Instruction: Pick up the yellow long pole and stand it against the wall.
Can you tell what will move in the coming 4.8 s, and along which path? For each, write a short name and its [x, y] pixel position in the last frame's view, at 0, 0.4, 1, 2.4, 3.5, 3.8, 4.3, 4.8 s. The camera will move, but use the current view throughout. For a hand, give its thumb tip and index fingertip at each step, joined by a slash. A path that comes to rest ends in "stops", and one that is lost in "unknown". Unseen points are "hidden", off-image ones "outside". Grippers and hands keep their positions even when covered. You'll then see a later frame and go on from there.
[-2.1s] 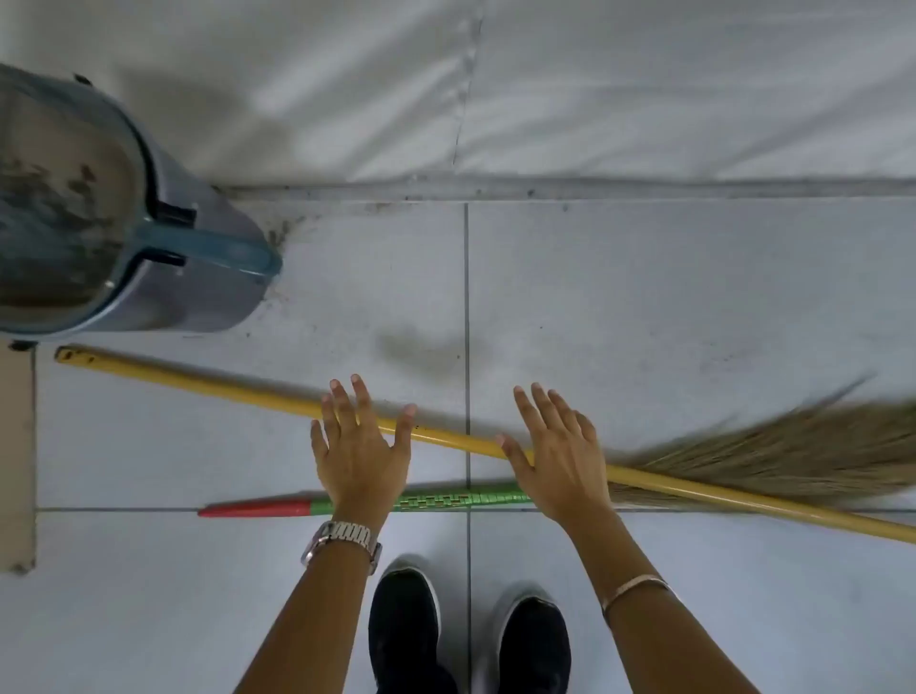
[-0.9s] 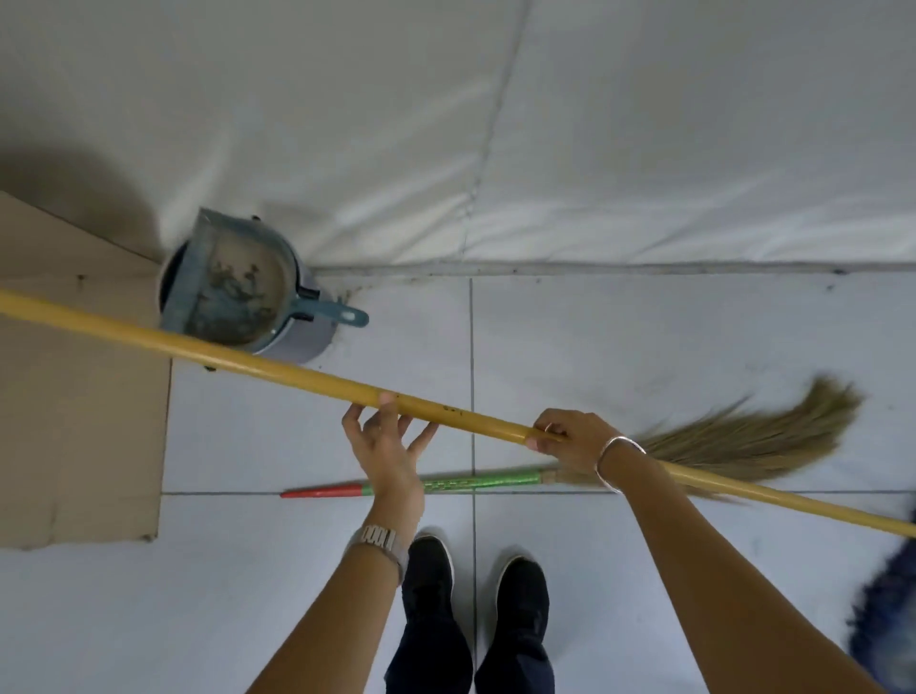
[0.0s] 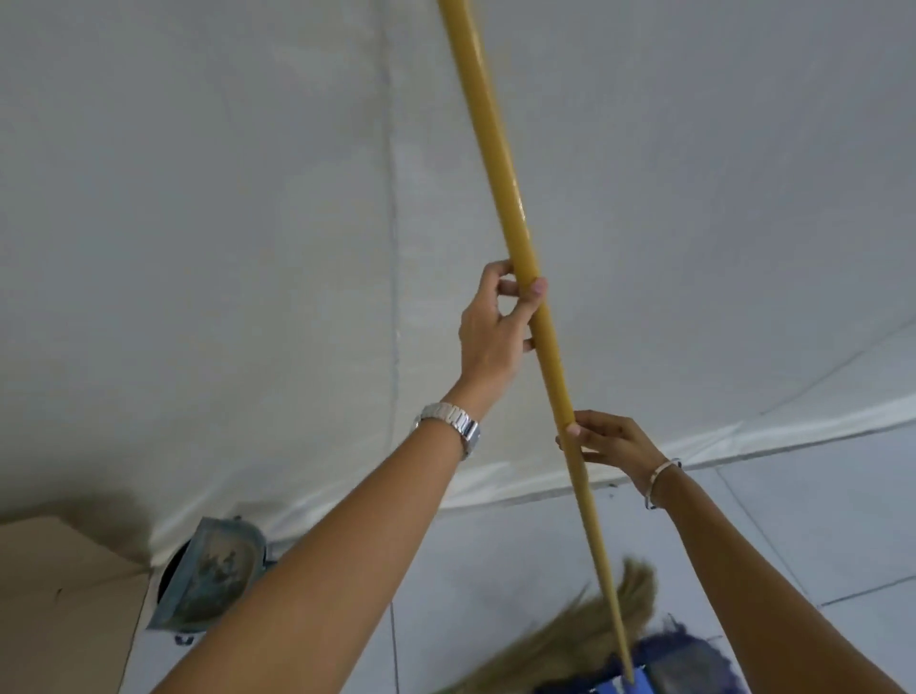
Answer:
yellow-pole mop with blue head: [564, 415] [610, 252] hidden hidden outside outside outside outside
left hand: [540, 278]/[525, 270] outside unknown
right hand: [567, 431]/[556, 426] [583, 291]/[558, 283] outside outside outside outside outside unknown

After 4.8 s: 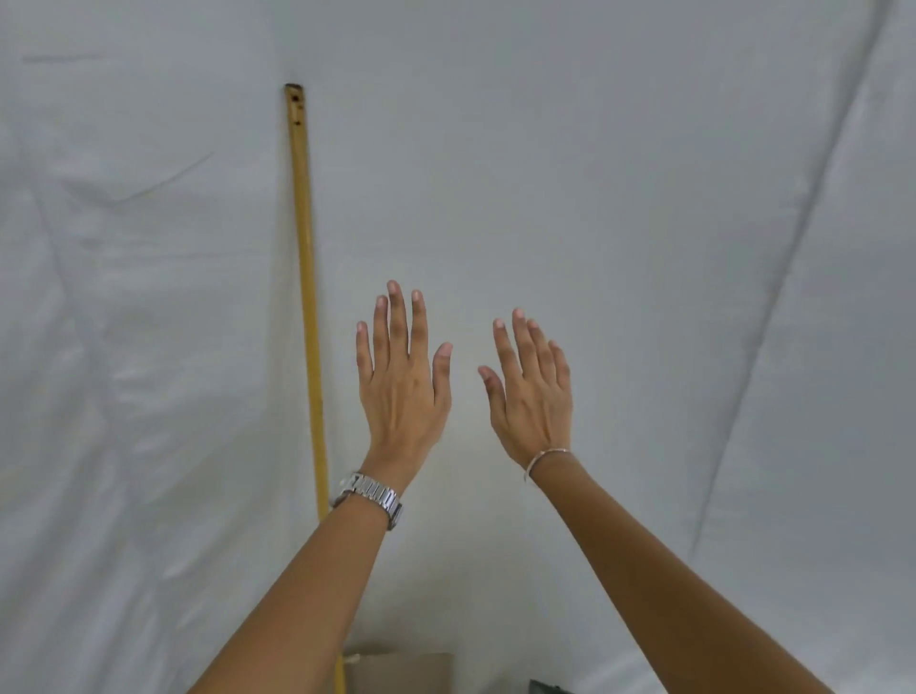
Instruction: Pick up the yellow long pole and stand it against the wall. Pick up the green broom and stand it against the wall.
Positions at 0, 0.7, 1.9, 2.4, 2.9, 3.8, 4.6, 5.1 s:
left hand: [441, 342]/[410, 293] [848, 508]/[799, 447] outside outside outside [709, 607]/[712, 608] [601, 475]/[615, 469] [352, 484]/[353, 472]
right hand: [487, 365]/[502, 321] outside outside outside outside outside [573, 626]/[557, 595] [363, 611]/[360, 595]

